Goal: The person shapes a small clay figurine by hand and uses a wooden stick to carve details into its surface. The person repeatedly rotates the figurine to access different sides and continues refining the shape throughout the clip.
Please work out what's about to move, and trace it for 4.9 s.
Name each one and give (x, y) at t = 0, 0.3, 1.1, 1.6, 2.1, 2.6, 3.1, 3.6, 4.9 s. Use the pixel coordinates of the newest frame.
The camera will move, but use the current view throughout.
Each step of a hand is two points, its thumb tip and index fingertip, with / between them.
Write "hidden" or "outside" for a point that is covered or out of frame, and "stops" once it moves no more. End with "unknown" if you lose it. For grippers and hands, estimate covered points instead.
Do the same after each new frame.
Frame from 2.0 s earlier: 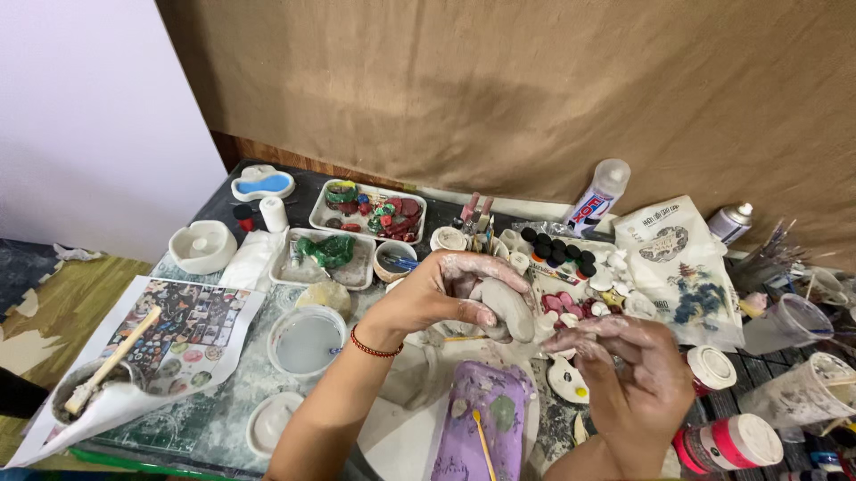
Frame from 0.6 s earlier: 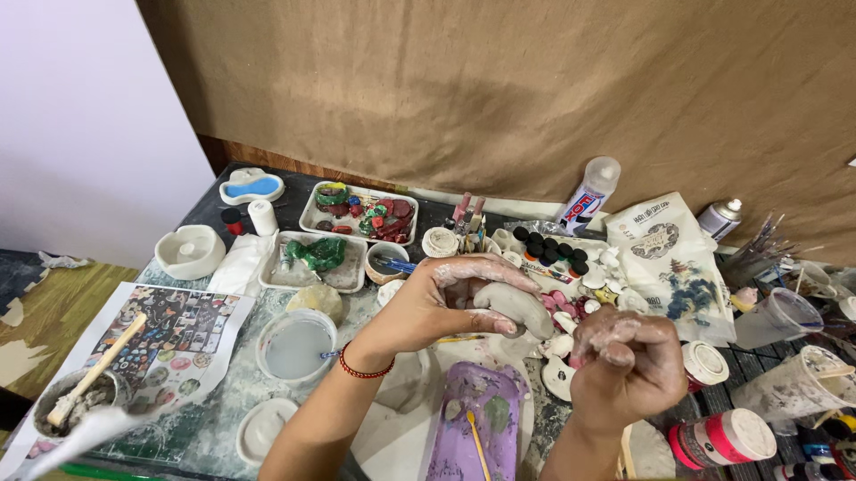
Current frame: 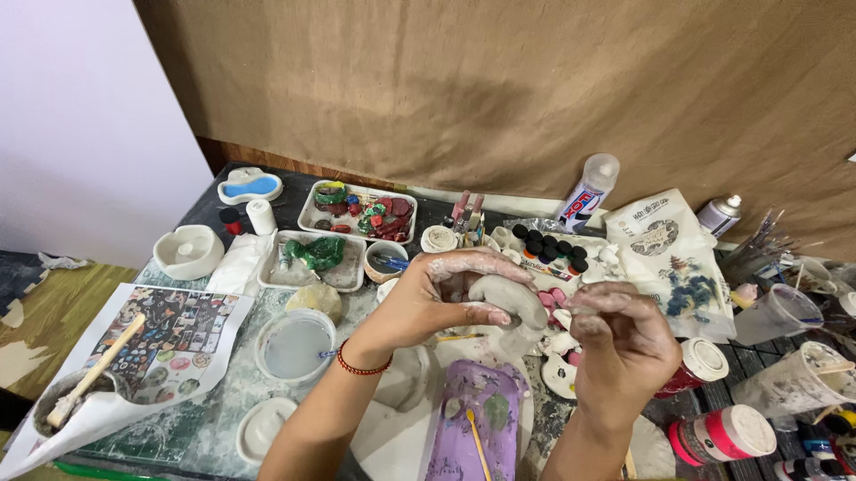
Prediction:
grey clay figurine: (508, 299) (464, 328) (500, 293) (470, 264) (479, 279) (473, 271) (445, 270) (450, 285) (446, 285)
yellow sculpting stick: (477, 444) (477, 444) (477, 444) (467, 424) (459, 410) (677, 334) (535, 362) (426, 360) (427, 369)
left hand: (505, 324)/(524, 281) (464, 358)/(488, 326) (498, 307)/(521, 269) (481, 284)/(477, 252) (501, 296)/(512, 266) (489, 291)/(485, 253) (472, 267)/(445, 238) (480, 278)/(452, 257) (474, 276)/(450, 257)
right hand: (586, 309)/(601, 303) (532, 378)/(524, 360) (486, 447)/(499, 418) (475, 455)/(469, 439) (471, 448)/(464, 427) (653, 334)/(625, 315) (571, 350)/(572, 335) (470, 341)/(488, 348) (475, 342)/(502, 361)

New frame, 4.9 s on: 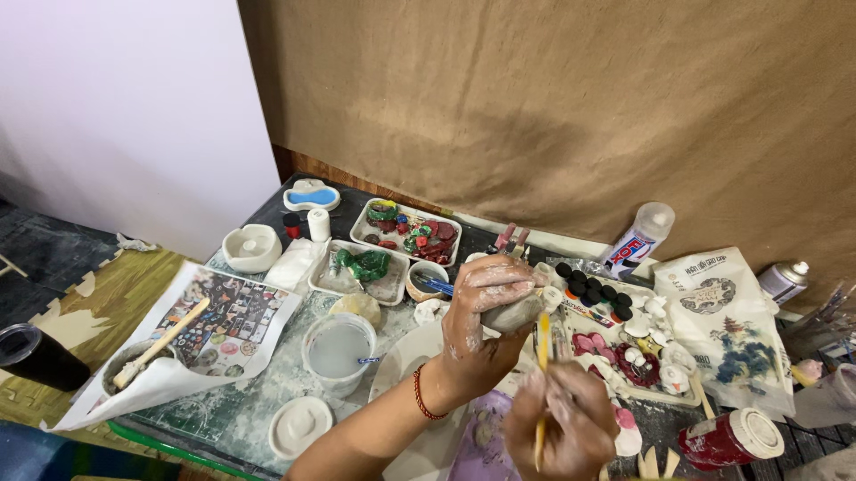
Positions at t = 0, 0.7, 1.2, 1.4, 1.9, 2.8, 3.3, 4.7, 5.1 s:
grey clay figurine: (514, 313) (519, 315) (542, 323) (526, 356) (520, 380) (542, 350) (547, 361) (584, 412) outside
yellow sculpting stick: (542, 387) (540, 406) (615, 435) (556, 469) outside hidden hidden hidden outside
left hand: (539, 308)/(523, 287) (534, 317)/(524, 292) (547, 340)/(564, 302) (518, 374)/(531, 349) (507, 390)/(520, 363) (541, 379)/(564, 342) (546, 394)/(578, 357) (577, 437)/(610, 398) outside
right hand: (533, 373)/(563, 396) (530, 381)/(552, 383) (594, 405)/(621, 408) (539, 477)/(541, 449) (521, 427)/(521, 419) (601, 373)/(611, 366) (605, 385)/(634, 382) (618, 428)/(656, 423) outside

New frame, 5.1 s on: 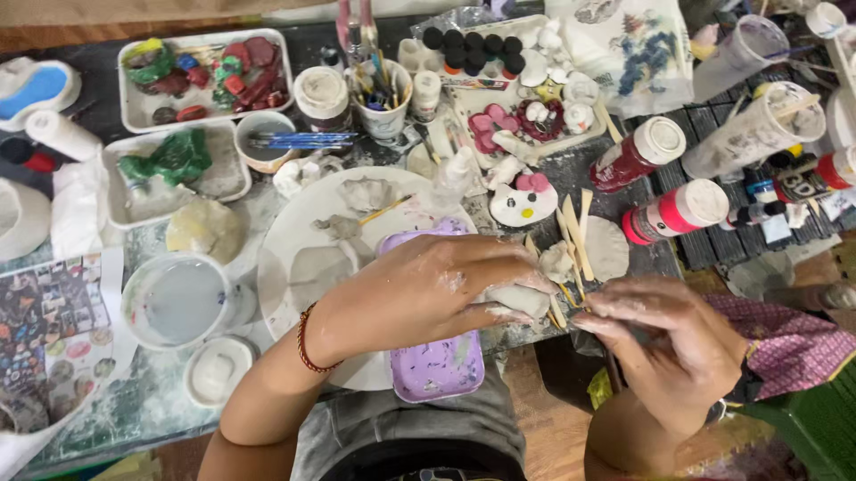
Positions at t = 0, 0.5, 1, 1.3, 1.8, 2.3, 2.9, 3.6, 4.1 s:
grey clay figurine: (518, 299) (546, 306) (553, 314) (552, 312) (554, 307) (545, 291) (546, 268) (550, 276) (558, 288)
left hand: (505, 327)/(541, 274) (532, 334)/(563, 286) (546, 345)/(578, 300) (545, 338)/(581, 295) (541, 332)/(588, 293) (540, 318)/(585, 273) (536, 296)/(580, 251) (534, 300)/(580, 257) (548, 312)/(587, 272)
right hand: (584, 316)/(618, 300) (599, 316)/(622, 310) (572, 340)/(617, 325) (572, 328)/(612, 314) (589, 306)/(615, 304) (565, 307)/(607, 300) (606, 285)/(601, 282) (612, 285)/(599, 280) (612, 310)/(639, 306)

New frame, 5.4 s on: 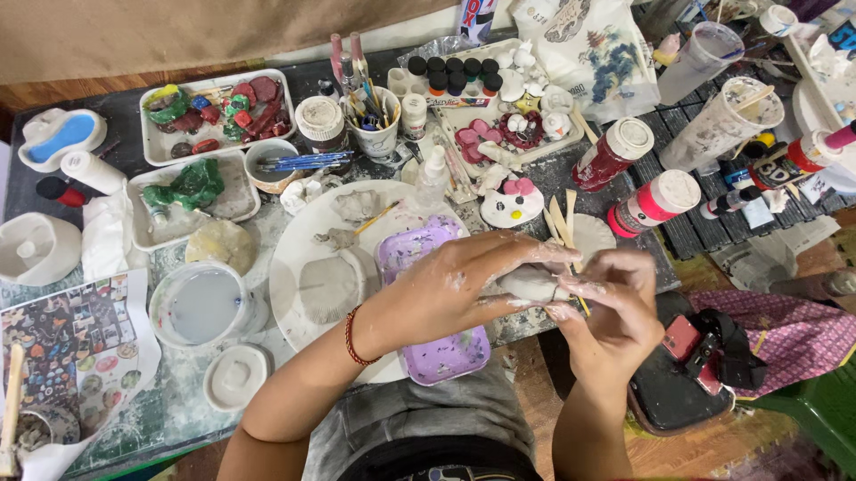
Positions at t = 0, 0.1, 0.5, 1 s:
grey clay figurine: (532, 285) (538, 287) (558, 314) (542, 304)
left hand: (529, 314)/(570, 254) (528, 313)/(568, 258) (537, 335)/(571, 285) (552, 325)/(559, 285)
right hand: (549, 308)/(572, 285) (554, 310)/(580, 277) (581, 320)/(591, 288) (588, 368)/(589, 358)

